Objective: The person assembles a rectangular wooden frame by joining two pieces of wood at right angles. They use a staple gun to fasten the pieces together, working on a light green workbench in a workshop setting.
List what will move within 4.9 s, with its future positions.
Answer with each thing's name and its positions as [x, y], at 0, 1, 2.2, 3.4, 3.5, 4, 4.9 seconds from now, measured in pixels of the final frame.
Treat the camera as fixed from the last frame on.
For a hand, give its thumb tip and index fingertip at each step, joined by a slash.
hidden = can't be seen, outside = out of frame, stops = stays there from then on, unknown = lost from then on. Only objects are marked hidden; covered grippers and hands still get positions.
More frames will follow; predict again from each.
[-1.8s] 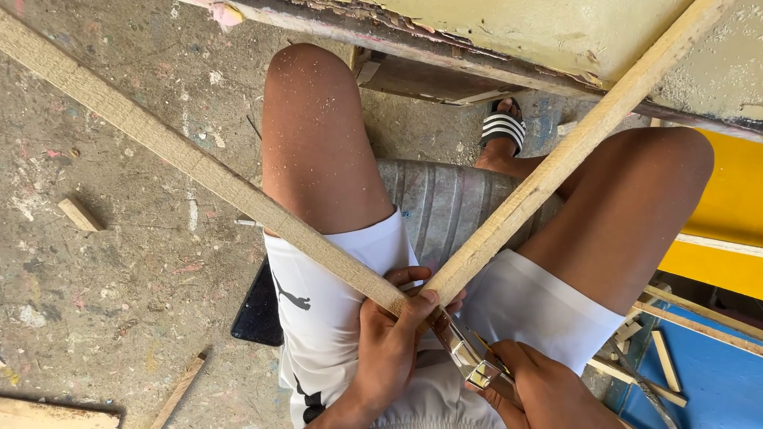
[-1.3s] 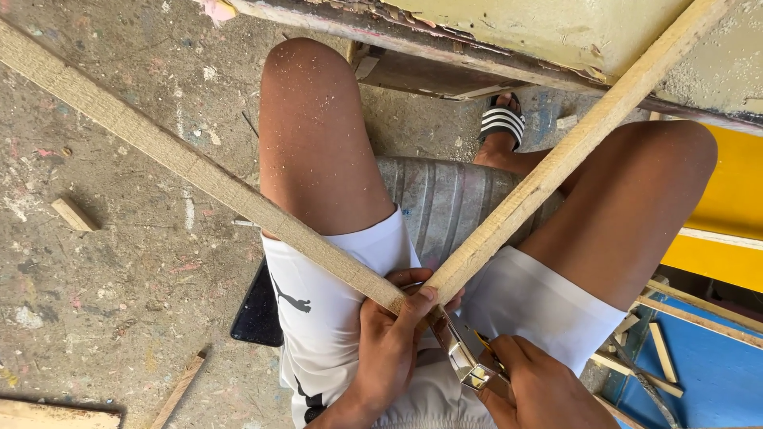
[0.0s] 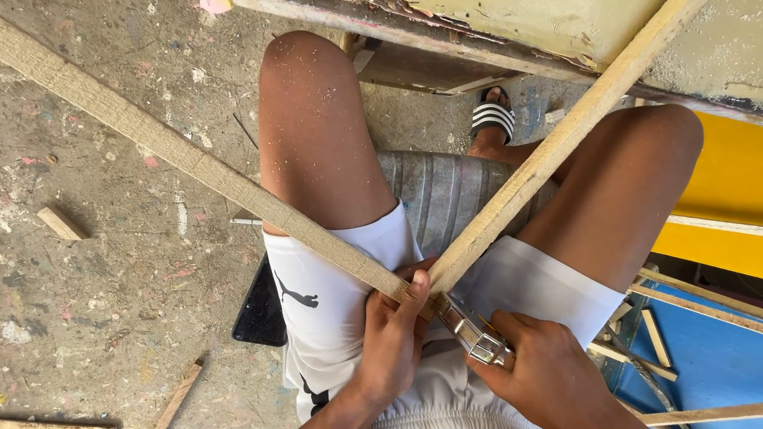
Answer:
metal staple gun with orange grip: [476, 334] [545, 318] [509, 343] [504, 346] [503, 343] [501, 339] [517, 352]
wooden strip with saw marks: [207, 170] [215, 171] [230, 180] [238, 177] [237, 176] [245, 179] [250, 178]
smooth pale wooden strip: [560, 143] [571, 142] [573, 153] [571, 153] [572, 151] [575, 149] [582, 163]
left hand: [426, 272]/[451, 272] [446, 283]/[448, 266] [459, 282]/[449, 301] [450, 277]/[457, 299] [451, 278]/[460, 300] [455, 273]/[464, 303] [461, 277]/[452, 309]
right hand: [469, 357]/[492, 342] [533, 348]/[569, 379] [510, 368]/[515, 341] [501, 369]/[517, 365] [495, 367]/[518, 364] [488, 355]/[511, 353] [512, 370]/[519, 347]

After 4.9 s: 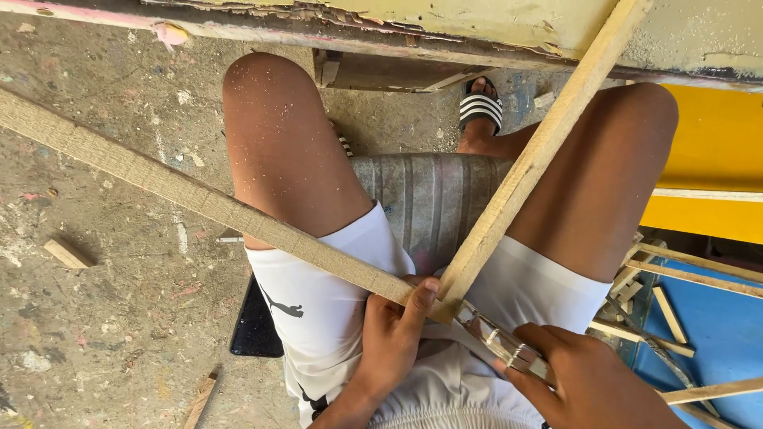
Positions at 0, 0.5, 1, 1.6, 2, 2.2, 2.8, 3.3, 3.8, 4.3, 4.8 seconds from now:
metal staple gun with orange grip: [503, 343] [489, 337] [489, 332] [492, 334] [502, 341] [497, 339] [491, 335] [485, 328] [533, 346] [506, 348] [500, 348]
wooden strip with saw marks: [212, 203] [220, 205] [227, 209] [235, 212] [234, 209] [231, 209] [228, 210] [227, 210] [244, 220] [267, 226] [274, 226]
left hand: [432, 278]/[428, 310] [435, 277]/[417, 317] [432, 273]/[443, 289] [434, 272]/[443, 291] [435, 274]/[445, 289] [434, 274]/[442, 299] [433, 275]/[443, 282] [429, 271]/[438, 283] [438, 279]/[447, 289] [443, 282]/[454, 287] [444, 280]/[449, 292]
right hand: [498, 363]/[507, 338] [495, 363]/[500, 343] [482, 354]/[503, 344] [485, 350]/[492, 332] [502, 365]/[503, 334] [493, 363]/[497, 336] [488, 357]/[499, 342] [464, 342]/[503, 342] [518, 362]/[527, 346] [504, 371]/[514, 354] [514, 382]/[521, 363]

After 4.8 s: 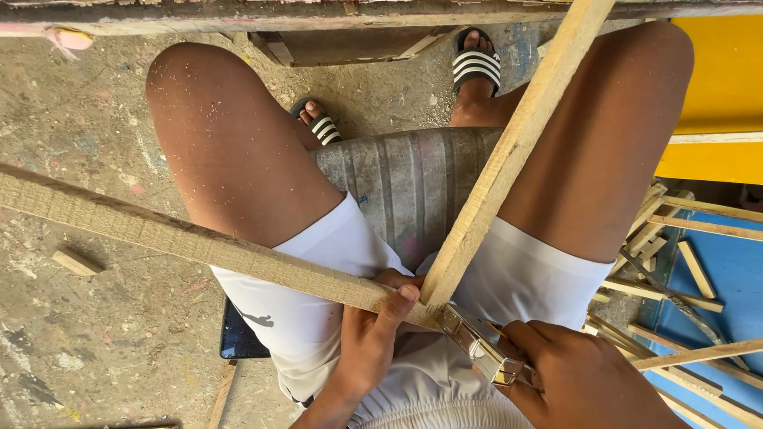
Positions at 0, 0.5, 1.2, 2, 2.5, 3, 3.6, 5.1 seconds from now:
metal staple gun with orange grip: [486, 348] [480, 347] [477, 342] [514, 358] [545, 337] [541, 401] [616, 407] outside
wooden strip with saw marks: [215, 248] [208, 250] [199, 246] [193, 250] [216, 256] [200, 336] [234, 340] [261, 340]
smooth pale wooden strip: [513, 151] [509, 152] [502, 154] [508, 154] [524, 152] [603, 178] [613, 181] outside
left hand: [411, 288]/[419, 299] [406, 290]/[412, 301] [401, 290]/[408, 299] [405, 292]/[416, 305] [433, 317]/[439, 297] [477, 422]/[477, 374] outside/[487, 366] outside/[587, 370]
right hand: [500, 385]/[510, 363] [490, 375]/[486, 339] [492, 369]/[497, 346] [552, 382]/[529, 348] [533, 361]/[548, 329] [543, 393]/[544, 375] [558, 417]/[539, 376] outside

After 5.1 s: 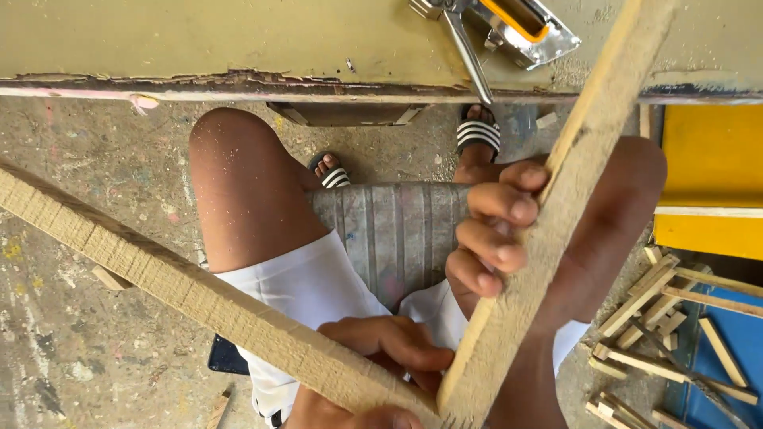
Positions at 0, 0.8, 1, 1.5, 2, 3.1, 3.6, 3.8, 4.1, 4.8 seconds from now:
metal staple gun with orange grip: [507, 24] [507, 24] [507, 24] [507, 24] [507, 24] [588, 35] [708, 229] [636, 337] [527, 414] [551, 399]
wooden strip with saw marks: [209, 300] [257, 308] [254, 312] [246, 312] [239, 312] [180, 283] [176, 298] [201, 298] [227, 316] [254, 299]
smooth pale wooden strip: [560, 203] [579, 195] [581, 196] [583, 192] [537, 219] [569, 165] [599, 184] [591, 190] [544, 214] [570, 214]
left hand: [418, 401]/[454, 365] [374, 406]/[431, 384] [332, 402]/[426, 389] unknown
right hand: [632, 210]/[524, 173] [546, 212]/[557, 238] [542, 209]/[557, 245] [537, 209]/[553, 242] [639, 201]/[501, 208] [604, 92]/[597, 85] outside/[673, 217] [663, 298]/[625, 311] [528, 425]/[500, 407] [525, 405]/[569, 420]

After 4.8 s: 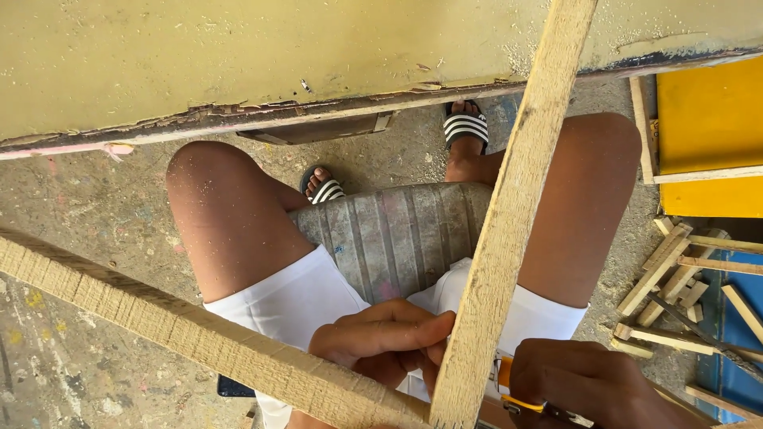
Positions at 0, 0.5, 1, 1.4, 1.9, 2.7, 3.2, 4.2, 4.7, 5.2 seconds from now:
metal staple gun with orange grip: [513, 403] [506, 397] [508, 392] [516, 403] [532, 390] [539, 371] [529, 369] [523, 389] [528, 382] [516, 381]
wooden strip with saw marks: [205, 338] [207, 337] [210, 337] [226, 339] [262, 339] [270, 330] [262, 331] [271, 344] [266, 339] [268, 339]
smooth pale wooden strip: [513, 214] [515, 212] [512, 213] [520, 219] [522, 219] [529, 217] [510, 218] [493, 229] [498, 228] [500, 224]
left hand: [406, 370]/[447, 317] [311, 393]/[442, 319] [346, 381]/[443, 315] [372, 381]/[446, 318] [415, 375]/[460, 318] [435, 376]/[464, 316] [407, 375]/[447, 322] [397, 384]/[435, 325] [403, 379]/[441, 323] [403, 375]/[440, 323]
right hand: [501, 407]/[549, 418] [503, 401]/[542, 411] [510, 375]/[555, 411] [520, 413]/[489, 378] [522, 406]/[528, 404] [526, 386]/[556, 401] [509, 380]/[559, 395] [514, 404]/[536, 408] [526, 397]/[562, 406] [499, 387]/[514, 388]

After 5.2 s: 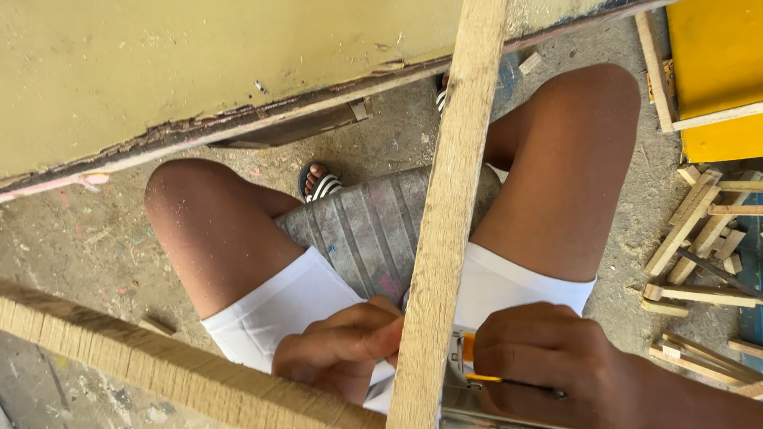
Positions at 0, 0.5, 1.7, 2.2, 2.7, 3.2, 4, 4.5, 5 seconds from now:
metal staple gun with orange grip: [470, 391] [484, 393] [471, 385] [469, 389] [464, 383] [466, 376] [459, 391] [450, 387] [448, 375]
wooden strip with saw marks: [191, 374] [210, 370] [207, 357] [218, 358] [226, 356] [211, 357] [208, 362] [215, 369] [216, 361]
smooth pale wooden strip: [448, 214] [452, 215] [453, 217] [448, 221] [449, 222] [452, 221] [431, 229] stops
left hand: [349, 394]/[393, 330] [358, 386]/[404, 323] [361, 386]/[402, 321] [353, 382]/[399, 325] [356, 380]/[406, 326] [355, 374]/[396, 329] [331, 390]/[381, 338] [344, 406]/[380, 338] [334, 389]/[388, 344]
right hand: [469, 390]/[491, 386] [492, 419]/[504, 391] [473, 376]/[503, 380] [494, 410]/[486, 394] [473, 401]/[480, 383] [469, 377]/[531, 382] [475, 394]/[452, 362] [466, 404]/[464, 381] [453, 384]/[489, 387]

